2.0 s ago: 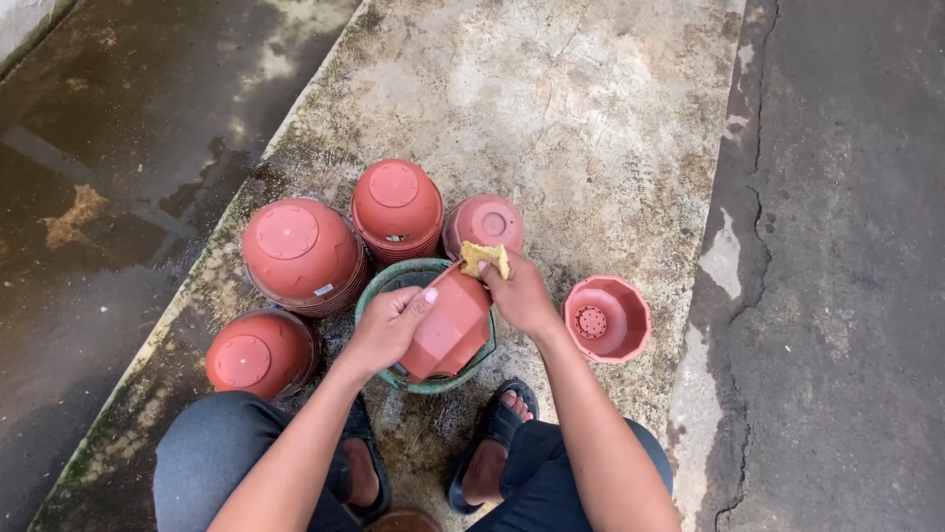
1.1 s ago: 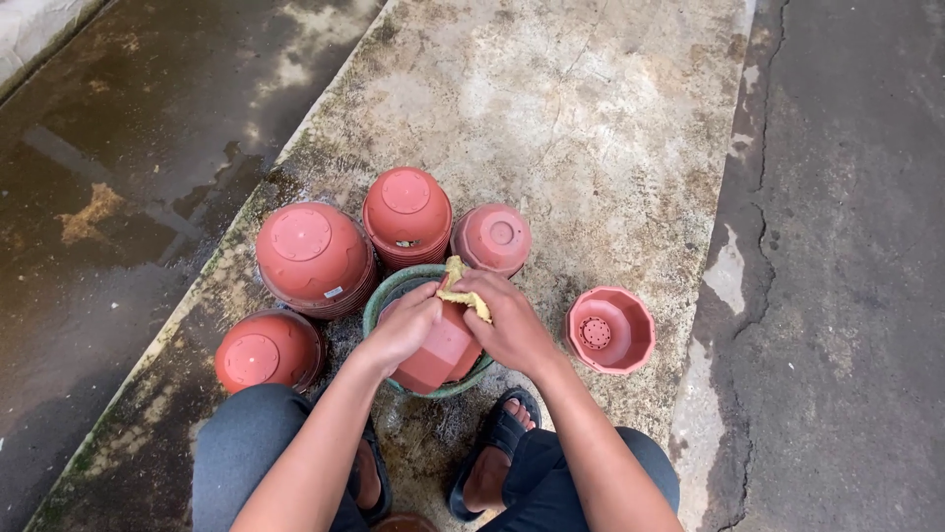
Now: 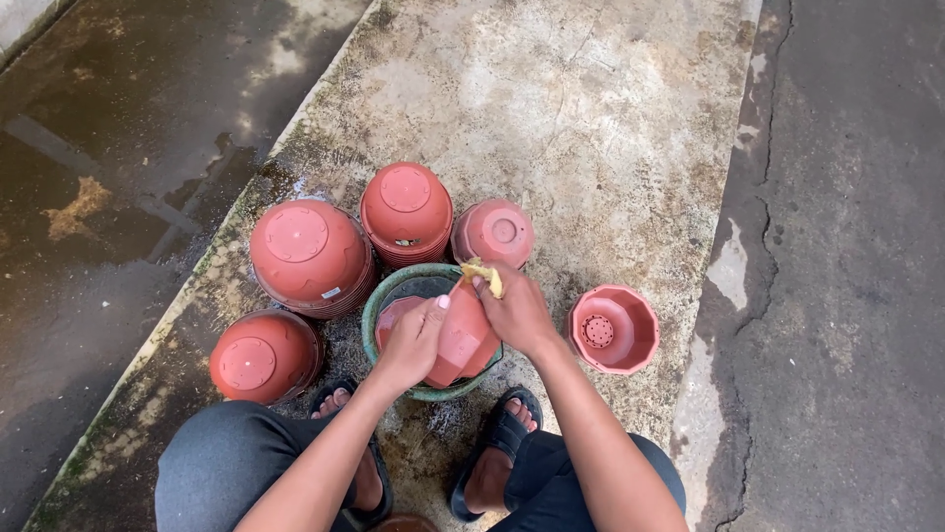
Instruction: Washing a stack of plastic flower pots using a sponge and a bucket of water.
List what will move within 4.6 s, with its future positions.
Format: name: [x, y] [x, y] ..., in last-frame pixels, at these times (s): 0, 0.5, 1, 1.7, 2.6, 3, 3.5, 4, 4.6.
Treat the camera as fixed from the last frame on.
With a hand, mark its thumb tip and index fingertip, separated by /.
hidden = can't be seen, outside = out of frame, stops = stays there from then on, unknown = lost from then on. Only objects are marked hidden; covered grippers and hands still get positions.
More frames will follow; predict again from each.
faceted red plastic flower pot: [462, 334] [447, 343] [439, 323] [457, 329] [460, 318] [434, 343] [426, 338] [435, 322] [460, 310]
yellow sponge: [483, 275] [460, 282] [432, 339] [500, 250] [502, 251] [457, 288] [440, 297] [420, 315] [509, 246]
left hand: [441, 297]/[458, 328] [410, 283]/[439, 321] [411, 282]/[436, 325] [422, 289]/[430, 333] [432, 300]/[448, 315] [422, 296]/[440, 286] [399, 267]/[436, 296] [383, 270]/[431, 306] [397, 288]/[413, 327]
right hand: [472, 278]/[470, 270] [455, 290]/[450, 280] [432, 349]/[418, 333] [493, 245]/[498, 248] [494, 262]/[489, 249] [449, 292]/[441, 274] [440, 309]/[435, 284] [428, 333]/[407, 307] [497, 246]/[496, 259]

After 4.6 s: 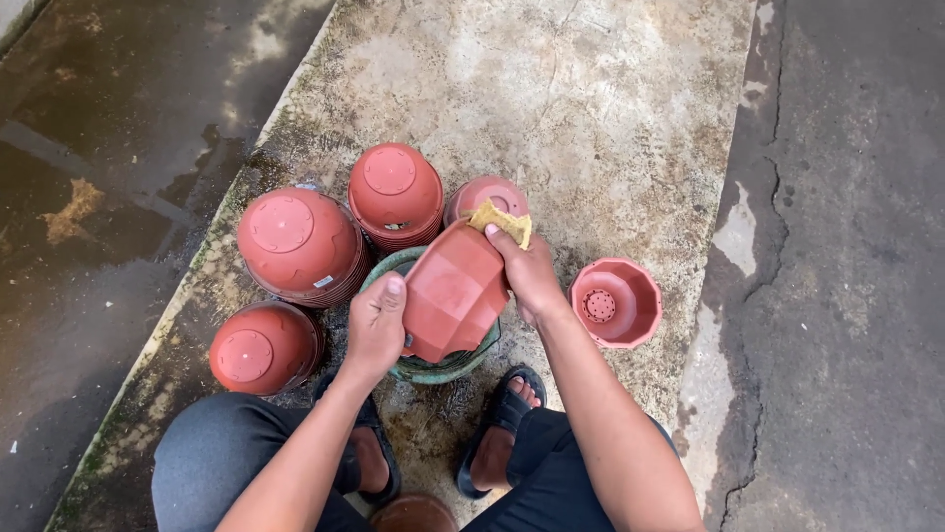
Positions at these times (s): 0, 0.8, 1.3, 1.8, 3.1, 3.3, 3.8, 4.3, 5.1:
faceted red plastic flower pot: [453, 291] [428, 308] [439, 289] [387, 275] [356, 243] [415, 243] [432, 258] [410, 262] [418, 259]
yellow sponge: [501, 223] [441, 286] [477, 238] [461, 280] [479, 285] [497, 249] [509, 249] [518, 226] [419, 305]
left hand: [387, 272]/[407, 310] [410, 288]/[424, 290] [411, 259]/[415, 287] [352, 250]/[362, 272] [405, 280]/[400, 275] [446, 305]/[452, 289] [387, 251]/[346, 244] [378, 259]/[362, 233] [415, 282]/[384, 224]
right hand: [488, 224]/[489, 238] [453, 304]/[436, 283] [470, 245]/[466, 232] [457, 292]/[466, 281] [464, 273]/[467, 279] [448, 245]/[468, 242] [474, 263]/[482, 267] [522, 222]/[516, 178] [409, 304]/[400, 313]

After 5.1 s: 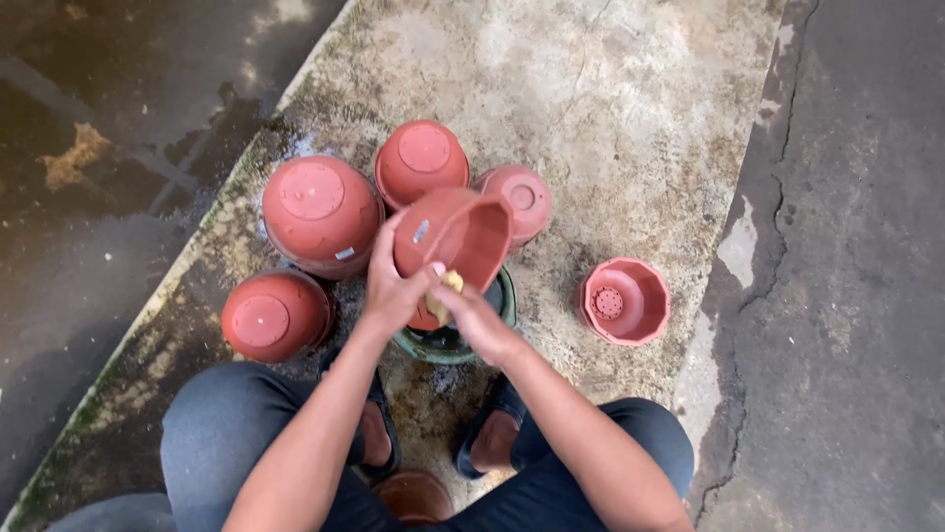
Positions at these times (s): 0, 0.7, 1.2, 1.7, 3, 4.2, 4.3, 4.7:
faceted red plastic flower pot: [452, 245] [470, 274] [477, 288] [483, 269] [462, 251] [480, 279] [481, 277] [484, 255]
yellow sponge: [444, 291] [445, 307] [488, 247] [459, 275] [437, 304] [489, 266] [478, 286] [473, 289]
left hand: [449, 267]/[418, 207] [453, 279]/[432, 218] [465, 271]/[442, 238] [440, 246]/[425, 233] [408, 239]/[411, 236] [478, 285]/[448, 232] [479, 290]/[452, 231] [474, 277]/[440, 213]
right hand: [435, 289]/[423, 298] [434, 320]/[449, 340] [528, 224]/[497, 220] [461, 268]/[449, 266] [465, 329]/[418, 300] [474, 309]/[468, 287] [461, 332]/[476, 332] [476, 277]/[462, 268]

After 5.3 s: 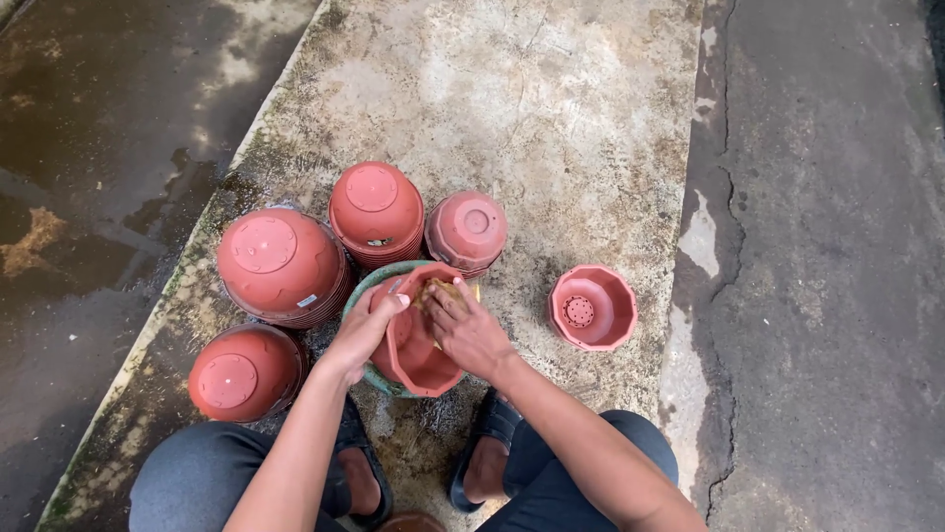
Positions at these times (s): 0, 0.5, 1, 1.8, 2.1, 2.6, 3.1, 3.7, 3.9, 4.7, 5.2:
faceted red plastic flower pot: [419, 331] [394, 295] [414, 256] [615, 302] [601, 305] stops
yellow sponge: [440, 297] [402, 341] [440, 318] [620, 343] [610, 339] [630, 311] [480, 291] [430, 332] stops
faceted red plastic saucer: hidden hidden [390, 334] [388, 321] [393, 314] [406, 318] [400, 354] [402, 341] [398, 334] [400, 343] [392, 336]
left hand: [413, 295]/[397, 283] [372, 278]/[346, 259] [337, 263]/[355, 261] [397, 365]/[393, 335] [401, 348]/[399, 339] [405, 334]/[396, 329] [388, 336]/[375, 331] [406, 348]/[378, 343] [420, 361]/[405, 345] [403, 339]/[404, 339] [406, 345]/[403, 342]
right hand: [443, 325]/[431, 313] [404, 364]/[395, 365] [443, 320]/[425, 311] [611, 361]/[606, 339] [590, 353]/[597, 341] [618, 304]/[619, 304] [480, 279]/[476, 282] [431, 353]/[441, 330] [429, 368]/[438, 348] [443, 353]/[429, 335] [439, 290]/[422, 318]

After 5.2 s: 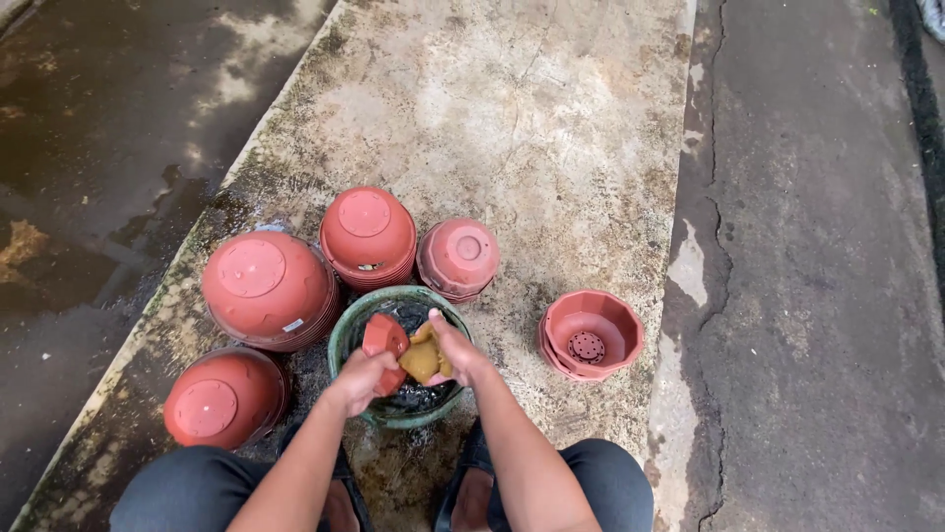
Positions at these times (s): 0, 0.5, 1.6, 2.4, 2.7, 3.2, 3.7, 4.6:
yellow sponge: [425, 356] [435, 331] [379, 318] [394, 299] [383, 340] [422, 290] [406, 287] [467, 272]
faceted red plastic saucer: [385, 352] [385, 336] [358, 326] [387, 338] [369, 301] [387, 317] [392, 333] [382, 310]
left hand: [399, 361]/[396, 358] [386, 302]/[386, 312] [325, 284]/[390, 286] [340, 288]/[403, 286] [319, 270]/[374, 272] [345, 271]/[388, 277] [346, 279]/[408, 283] [329, 265]/[379, 263]
right hand: [435, 307]/[416, 334] [420, 315]/[428, 323] [359, 355]/[352, 313] [386, 314]/[378, 277] [373, 392]/[353, 341] [421, 300]/[415, 264] [404, 301]/[390, 266] [471, 270]/[465, 255]

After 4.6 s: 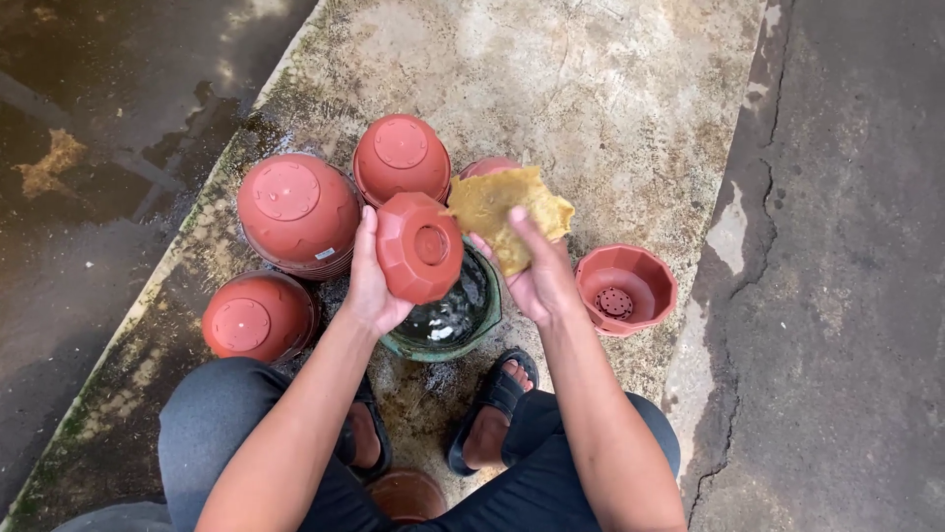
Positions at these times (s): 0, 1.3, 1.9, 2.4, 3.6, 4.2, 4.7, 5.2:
yellow sponge: [508, 213] [471, 241] [446, 277] [427, 291] [444, 248] [445, 286] [465, 239] [475, 242]
left hand: [367, 194]/[416, 199] [399, 229]/[431, 233] [391, 205]/[424, 221] [379, 208]/[419, 225] [385, 224]/[410, 215] [391, 233]/[420, 234] [421, 257]/[429, 246] [429, 287]/[442, 228]
right hand: [514, 210]/[506, 196] [443, 240]/[453, 233] [451, 270]/[437, 267] [438, 274]/[415, 264] [468, 262]/[448, 225] [460, 293]/[430, 276] [442, 250]/[454, 233] [444, 254]/[448, 250]

